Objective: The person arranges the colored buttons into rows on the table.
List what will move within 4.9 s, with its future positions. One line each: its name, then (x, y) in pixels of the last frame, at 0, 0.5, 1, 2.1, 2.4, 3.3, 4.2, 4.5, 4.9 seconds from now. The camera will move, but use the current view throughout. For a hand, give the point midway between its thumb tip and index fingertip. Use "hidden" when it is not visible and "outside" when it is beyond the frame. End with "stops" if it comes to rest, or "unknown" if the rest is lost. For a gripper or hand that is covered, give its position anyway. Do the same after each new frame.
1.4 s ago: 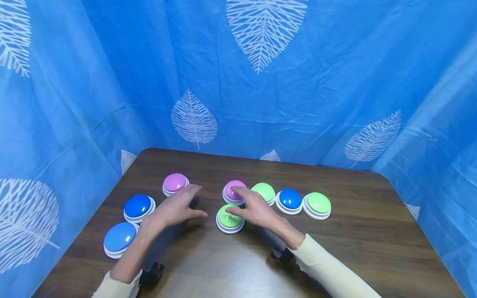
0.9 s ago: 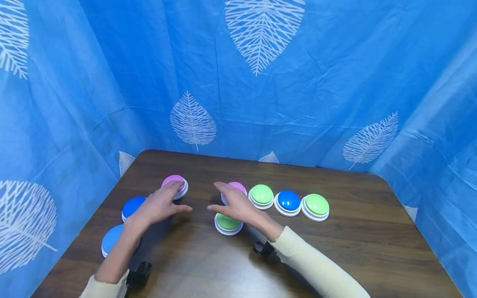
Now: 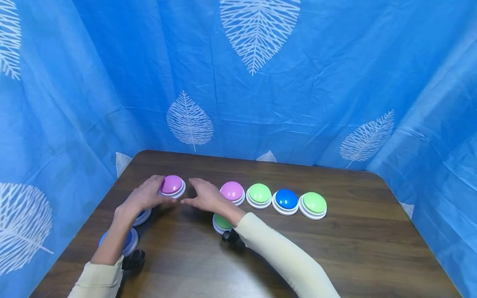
right hand: (186, 190) (182, 190) (177, 191) (176, 187) (176, 188) (176, 188) (180, 187) (182, 187) (187, 186)

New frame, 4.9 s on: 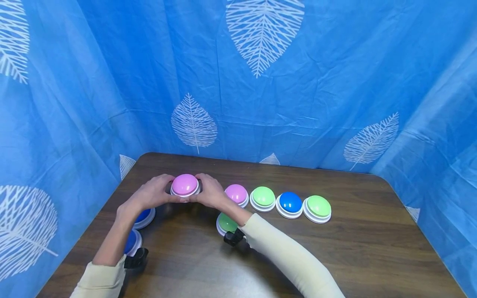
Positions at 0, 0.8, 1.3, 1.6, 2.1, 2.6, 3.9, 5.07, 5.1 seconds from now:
pink button with white base: (186, 185) (195, 187) (204, 190) (214, 193) (225, 198) (236, 203) (254, 213) (261, 220) (261, 220)
left hand: (182, 190) (190, 192) (201, 196) (209, 199) (220, 203) (230, 207) (247, 217) (255, 225) (255, 225)
right hand: (191, 188) (201, 190) (211, 193) (220, 197) (232, 201) (243, 205) (260, 215) (268, 224) (268, 224)

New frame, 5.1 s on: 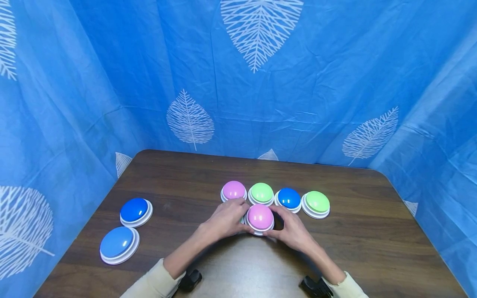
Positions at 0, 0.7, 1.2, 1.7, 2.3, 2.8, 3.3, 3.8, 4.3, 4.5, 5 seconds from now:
left hand: (253, 223) (252, 225) (252, 226) (249, 222) (230, 215) (202, 206) (179, 203) (160, 203) (141, 207) (135, 207) (130, 208)
right hand: (266, 221) (266, 223) (266, 223) (265, 219) (244, 213) (222, 212) (200, 209) (186, 211) (175, 214) (170, 215) (158, 220)

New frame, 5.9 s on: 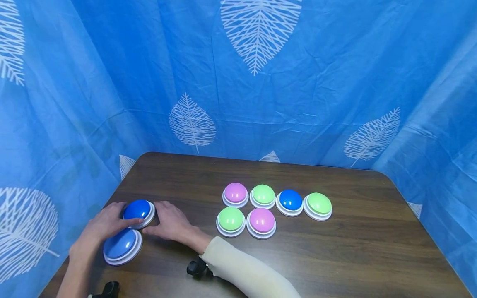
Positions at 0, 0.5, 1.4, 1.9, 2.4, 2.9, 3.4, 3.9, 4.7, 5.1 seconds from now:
dark blue button with white base: (138, 213) (138, 213) (138, 213) (139, 213) (140, 213) (140, 211) (138, 209) (137, 207) (151, 201) (163, 199)
left hand: (134, 214) (134, 216) (134, 217) (135, 218) (135, 217) (135, 216) (132, 214) (131, 212) (147, 206) (160, 203)
right hand: (147, 218) (147, 217) (147, 215) (145, 215) (144, 215) (145, 213) (143, 212) (142, 208) (156, 203) (169, 200)

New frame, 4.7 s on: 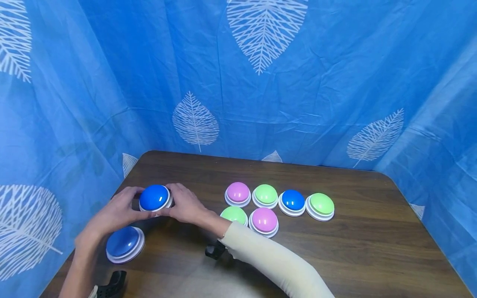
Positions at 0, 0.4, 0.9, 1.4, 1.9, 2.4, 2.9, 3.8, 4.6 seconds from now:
dark blue button with white base: (155, 199) (167, 197) (183, 198) (201, 201) (215, 203) (229, 207) (243, 210) (266, 223) (284, 227)
left hand: (151, 204) (163, 202) (179, 202) (197, 205) (212, 207) (226, 211) (238, 214) (263, 224) (278, 229)
right hand: (159, 201) (172, 199) (189, 199) (207, 202) (222, 205) (237, 209) (250, 212) (273, 225) (291, 230)

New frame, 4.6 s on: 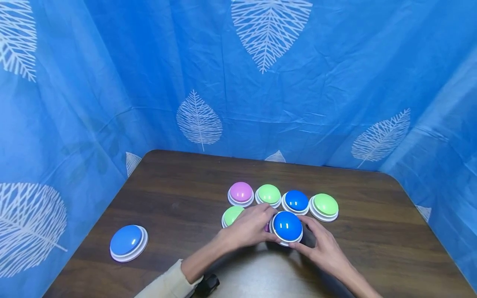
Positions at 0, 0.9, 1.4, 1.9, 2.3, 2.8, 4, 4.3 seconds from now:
dark blue button with white base: (287, 228) (297, 231) (298, 231) (299, 232) (299, 230) stops
left hand: (281, 229) (293, 231) (293, 232) (294, 232) (293, 231) (292, 228) (279, 218) (256, 209)
right hand: (294, 231) (304, 234) (305, 235) (307, 236) (306, 235) (304, 232) (299, 222) (280, 216)

